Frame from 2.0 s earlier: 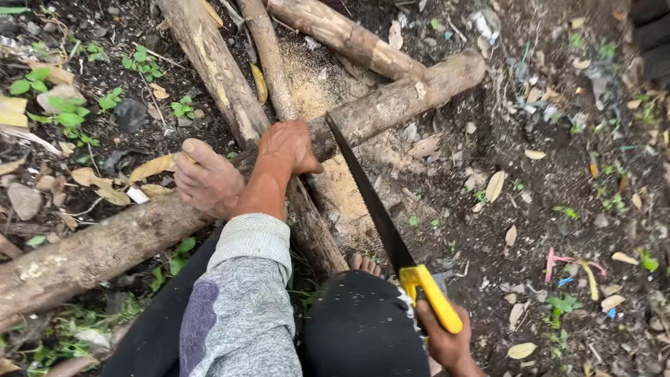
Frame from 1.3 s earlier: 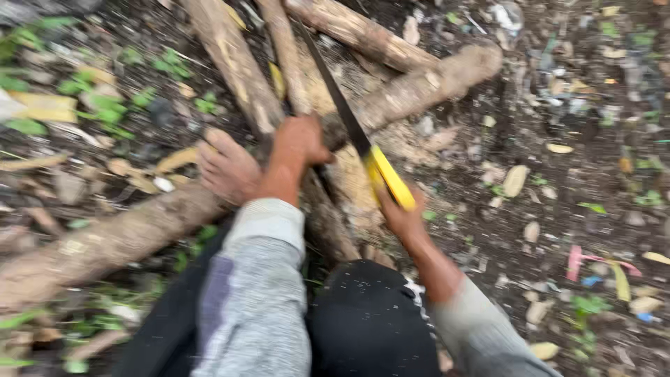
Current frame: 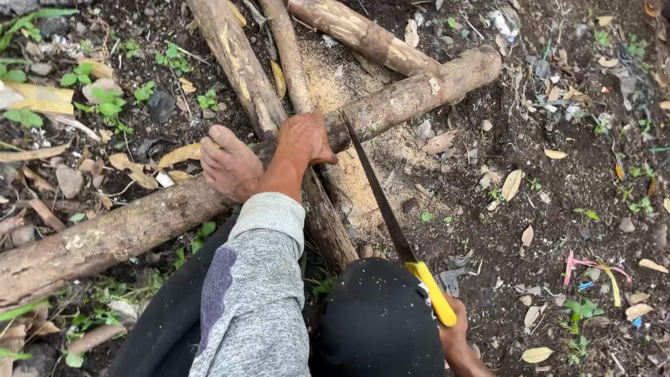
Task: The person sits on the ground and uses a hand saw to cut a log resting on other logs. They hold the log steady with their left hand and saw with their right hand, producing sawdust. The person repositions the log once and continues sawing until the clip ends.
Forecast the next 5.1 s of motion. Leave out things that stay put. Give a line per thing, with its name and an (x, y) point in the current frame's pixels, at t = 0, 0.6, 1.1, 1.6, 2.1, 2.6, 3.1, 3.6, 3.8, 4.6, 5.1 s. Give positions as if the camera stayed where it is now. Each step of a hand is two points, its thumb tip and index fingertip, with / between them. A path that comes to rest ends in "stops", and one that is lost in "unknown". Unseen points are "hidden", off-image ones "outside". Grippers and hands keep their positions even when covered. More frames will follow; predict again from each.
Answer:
hand saw with yellow handle: (394, 226) (371, 167) (354, 125) (351, 123) (349, 106) (350, 109) (381, 180) (379, 176) (360, 123) (398, 209) (402, 210)
long wooden log: (180, 207) (179, 204) (187, 203) (180, 205) (186, 204) (181, 193) (182, 187) stops
left hand: (338, 164)/(316, 124) (334, 165)/(312, 121) (336, 163)/(315, 121) (332, 154)/(316, 115) (339, 160)/(318, 120) (339, 154)/(313, 113) (320, 140)/(306, 103) (319, 139)/(305, 111) (314, 129)/(304, 108) (321, 139)/(304, 111) (322, 133)/(308, 113)
right hand: (409, 266)/(410, 261) (390, 217)/(394, 222) (377, 177)/(380, 186) (376, 177)/(381, 187) (369, 151)/(377, 159) (378, 162)/(384, 168) (390, 235)/(393, 241) (395, 231)/(398, 234) (381, 172)/(386, 182) (414, 253)/(415, 239) (419, 254)/(419, 250)

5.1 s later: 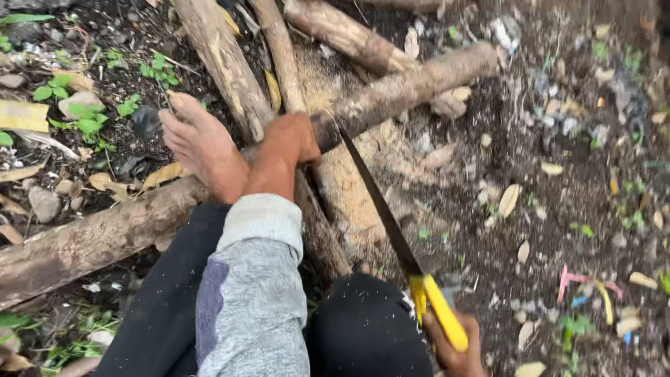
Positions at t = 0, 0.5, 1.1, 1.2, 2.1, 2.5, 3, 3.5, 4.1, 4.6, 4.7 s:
hand saw with yellow handle: (398, 239) (388, 225) (368, 171) (338, 112) (346, 126) (371, 171) (367, 164) (351, 135) (332, 98) (338, 111) (360, 157)
long wooden log: (165, 207) (158, 209) (150, 206) (133, 208) (137, 209) (136, 209) (137, 210) (138, 209) (133, 209) (133, 211) (140, 205)
left hand: (315, 153)/(300, 131) (320, 168)/(295, 138) (303, 136)/(293, 120) (318, 157)/(291, 130) (318, 156)/(291, 123) (317, 155)/(291, 134) (306, 149)/(292, 134) (318, 157)/(293, 128) (316, 152)/(289, 140) (318, 158)/(287, 136) (318, 157)/(292, 131)
right hand: (415, 288)/(415, 282) (405, 273)/(407, 259) (382, 218)/(381, 199) (362, 171)/(370, 182) (372, 181)/(384, 184) (385, 225)/(391, 235) (384, 211)/(389, 220) (370, 186)/(380, 189) (353, 146)/(359, 160) (360, 162)/(368, 174) (384, 216)/(389, 222)

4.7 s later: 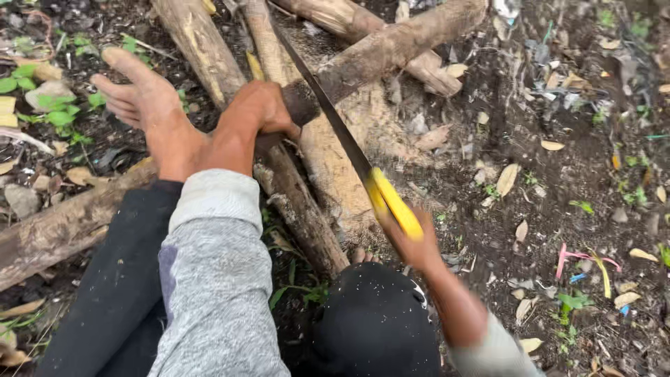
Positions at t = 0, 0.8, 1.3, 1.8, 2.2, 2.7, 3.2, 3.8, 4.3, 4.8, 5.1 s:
hand saw with yellow handle: (345, 138) (344, 135) (353, 157) (393, 222) (399, 239) (383, 230) (382, 225) (383, 230) (388, 241) (402, 242) (346, 153)
long wooden log: (115, 197) (160, 230) (173, 244) (177, 244) (169, 238) (164, 234) (161, 232) (162, 231) (165, 230) (174, 237) (173, 244)
left hand: (302, 140)/(275, 113) (306, 142)/(297, 103) (331, 182)/(304, 133) (319, 177)/(306, 140) (322, 180)/(300, 137) (315, 175)/(293, 138) (316, 174)/(290, 139) (323, 177)/(290, 128) (316, 165)/(294, 130) (317, 176)/(299, 140) (310, 153)/(301, 128)
right hand: (372, 200)/(377, 206) (366, 199)/(375, 201) (393, 232)/(395, 225) (420, 278)/(417, 260) (430, 308)/(428, 293) (415, 299)/(413, 287) (411, 291)/(407, 285) (403, 282)/(403, 267) (407, 297)/(406, 275) (425, 301)/(422, 285) (369, 220)/(375, 221)

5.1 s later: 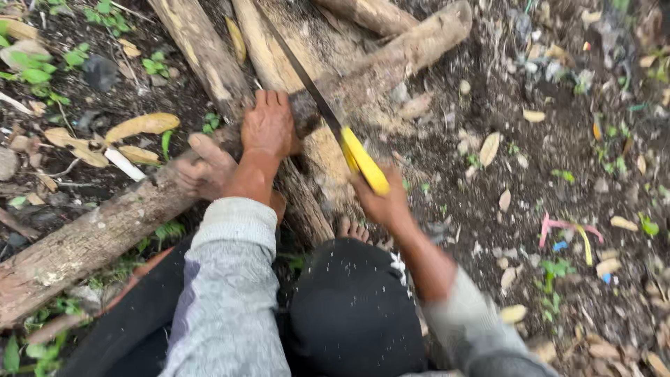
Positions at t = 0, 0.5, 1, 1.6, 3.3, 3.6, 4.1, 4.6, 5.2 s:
hand saw with yellow handle: (325, 109) (329, 117) (337, 129) (365, 183) (305, 86) (366, 195) (364, 198) (359, 112) (433, 160)
long wooden log: (155, 199) (150, 193) (145, 193) (149, 186) (132, 197) (138, 189) (133, 193) (142, 207) (168, 224)
left hand: (291, 113)/(281, 86) (302, 139)/(268, 94) (300, 136)/(267, 88) (306, 136)/(271, 79) (298, 134)/(263, 88) (295, 135)/(268, 92) (293, 138)/(266, 95) (300, 144)/(272, 97) (292, 185)/(261, 121)
right hand: (349, 175)/(355, 178) (359, 186)/(367, 190) (365, 196)/(372, 198) (385, 235)/(384, 225) (328, 136)/(335, 142) (380, 231)/(381, 213) (387, 246)/(387, 231) (388, 174)/(394, 170) (453, 248)/(458, 244)

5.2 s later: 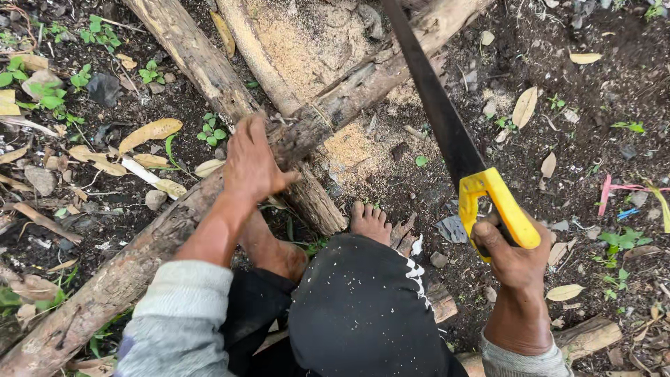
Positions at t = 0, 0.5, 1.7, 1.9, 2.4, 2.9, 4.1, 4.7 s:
hand saw with yellow handle: (448, 126) (434, 120) (372, 155) (373, 154) (378, 164) (371, 156) (313, 83) (328, 105)
long wooden log: (180, 222) (172, 214) (195, 165) (197, 162) (200, 163) (198, 160) (187, 160) (186, 157)
left hand: (298, 172)/(257, 109) (275, 169)/(252, 127) (278, 151)/(254, 114) (285, 148)/(253, 107) (282, 149)/(257, 105) (281, 148)/(255, 102) (282, 144)/(249, 89) (276, 140)/(250, 85)
right hand: (478, 226)/(485, 220) (460, 211)/(468, 208) (419, 222)/(425, 225) (416, 214)/(421, 213) (409, 209)/(412, 192) (396, 199)/(394, 185) (350, 134)/(368, 129) (377, 174)/(385, 174)

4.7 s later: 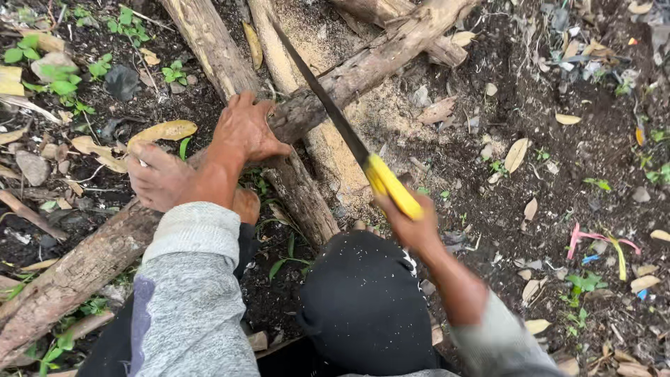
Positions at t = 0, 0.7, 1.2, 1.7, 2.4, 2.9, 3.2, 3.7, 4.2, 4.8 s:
hand saw with yellow handle: (344, 128) (384, 182) (377, 167) (378, 164) (298, 70) (371, 134) (425, 148) (368, 122) (387, 110) hidden
long wooden log: (199, 161) (198, 159) (203, 159) (204, 159) (204, 158) (172, 224) (180, 221) (212, 208) (194, 208) (211, 187)
left hand: (293, 155)/(273, 99) (300, 158)/(275, 96) (298, 155)/(272, 103) (298, 152)/(271, 102) (298, 154)/(271, 95) (309, 182)/(283, 117) (306, 174)/(281, 127) (308, 162)/(292, 107) (261, 200)/(221, 149) (103, 305)/(151, 279)
right hand: (383, 200)/(390, 200) (394, 202)/(398, 196) (385, 198)/(387, 189) (397, 199)/(403, 182) (317, 111)/(332, 105) (408, 193)/(413, 193) (454, 236)/(457, 232) (416, 208)/(420, 204) (431, 181)/(433, 180) unknown

